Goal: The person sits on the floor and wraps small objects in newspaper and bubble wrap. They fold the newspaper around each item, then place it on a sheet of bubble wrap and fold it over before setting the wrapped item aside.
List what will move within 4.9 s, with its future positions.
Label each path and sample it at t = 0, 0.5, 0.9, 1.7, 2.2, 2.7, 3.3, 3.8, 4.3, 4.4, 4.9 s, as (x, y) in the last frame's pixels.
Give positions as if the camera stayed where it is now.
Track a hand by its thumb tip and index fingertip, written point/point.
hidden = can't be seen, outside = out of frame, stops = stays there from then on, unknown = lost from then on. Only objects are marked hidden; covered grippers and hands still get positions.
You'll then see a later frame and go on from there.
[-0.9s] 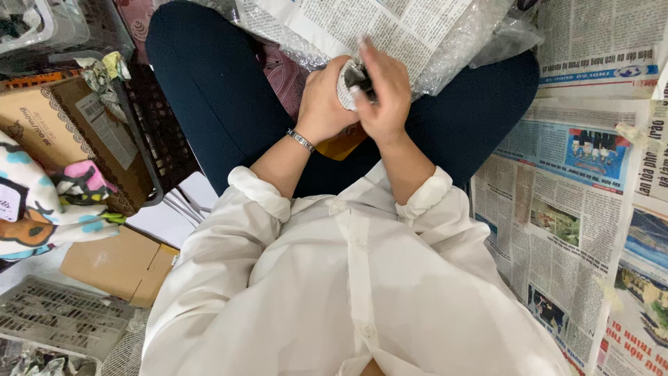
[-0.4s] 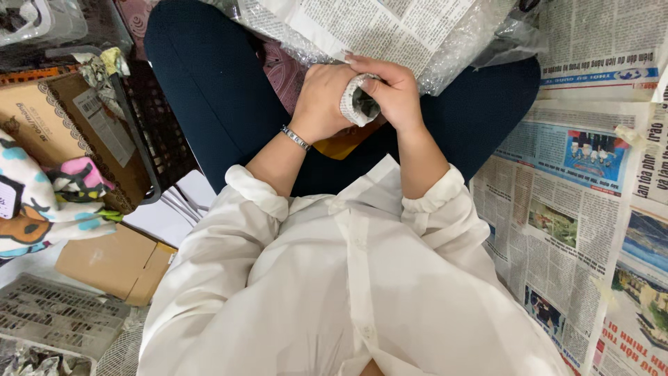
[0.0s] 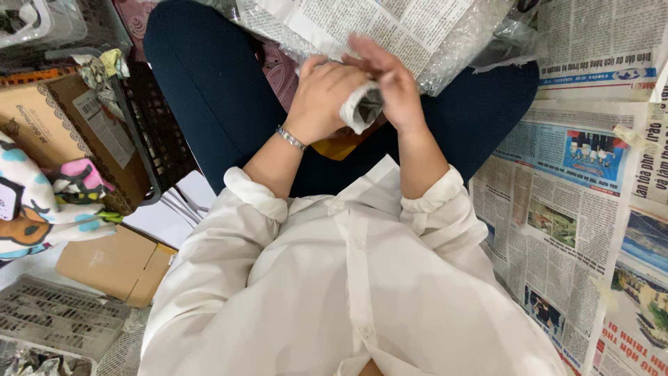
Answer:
newspaper-wrapped cylindrical item: (360, 104) (345, 81) (345, 73) (361, 74) (359, 31) (359, 26) (361, 35) (363, 28) (367, 34) (365, 37) (358, 26)
left hand: (360, 109)/(366, 83) (346, 90)/(362, 81) (323, 75)/(307, 45) (367, 114)/(352, 43) (368, 59)/(352, 7) (370, 59)/(354, 4) (361, 57)/(351, 8) (358, 57)/(351, 2) (363, 62)/(368, 13) (359, 46)/(371, 14) (360, 43)/outside
right hand: (384, 75)/(365, 43) (371, 94)/(357, 57) (363, 107)/(351, 72) (345, 93)/(365, 36) (359, 69)/(380, 11) (366, 28)/outside (342, 68)/(357, 24) (366, 35)/(363, 40) (384, 38)/(436, 3) (341, 54)/(354, 19) (356, 21)/outside

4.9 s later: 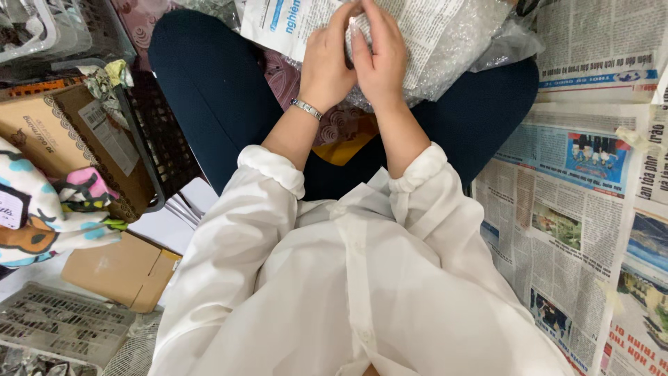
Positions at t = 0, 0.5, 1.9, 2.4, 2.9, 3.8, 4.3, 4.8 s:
newspaper-wrapped cylindrical item: (358, 34) (358, 39) (355, 38) (354, 40) (354, 38) (379, 52) (356, 95) (352, 92)
left hand: (360, 50)/(354, 1) (358, 70)/(336, 1) (355, 70)/(336, 4) (356, 70)/(337, 7) (355, 73)/(338, 9) (345, 103)/(317, 34) (353, 129)/(344, 39) (360, 122)/(353, 55)
right hand: (355, 29)/outside (350, 50)/(355, 12) (348, 63)/(358, 8) (345, 65)/(354, 9) (346, 53)/(366, 6) (393, 40)/(396, 26) (371, 67)/(347, 63) (371, 67)/(352, 60)

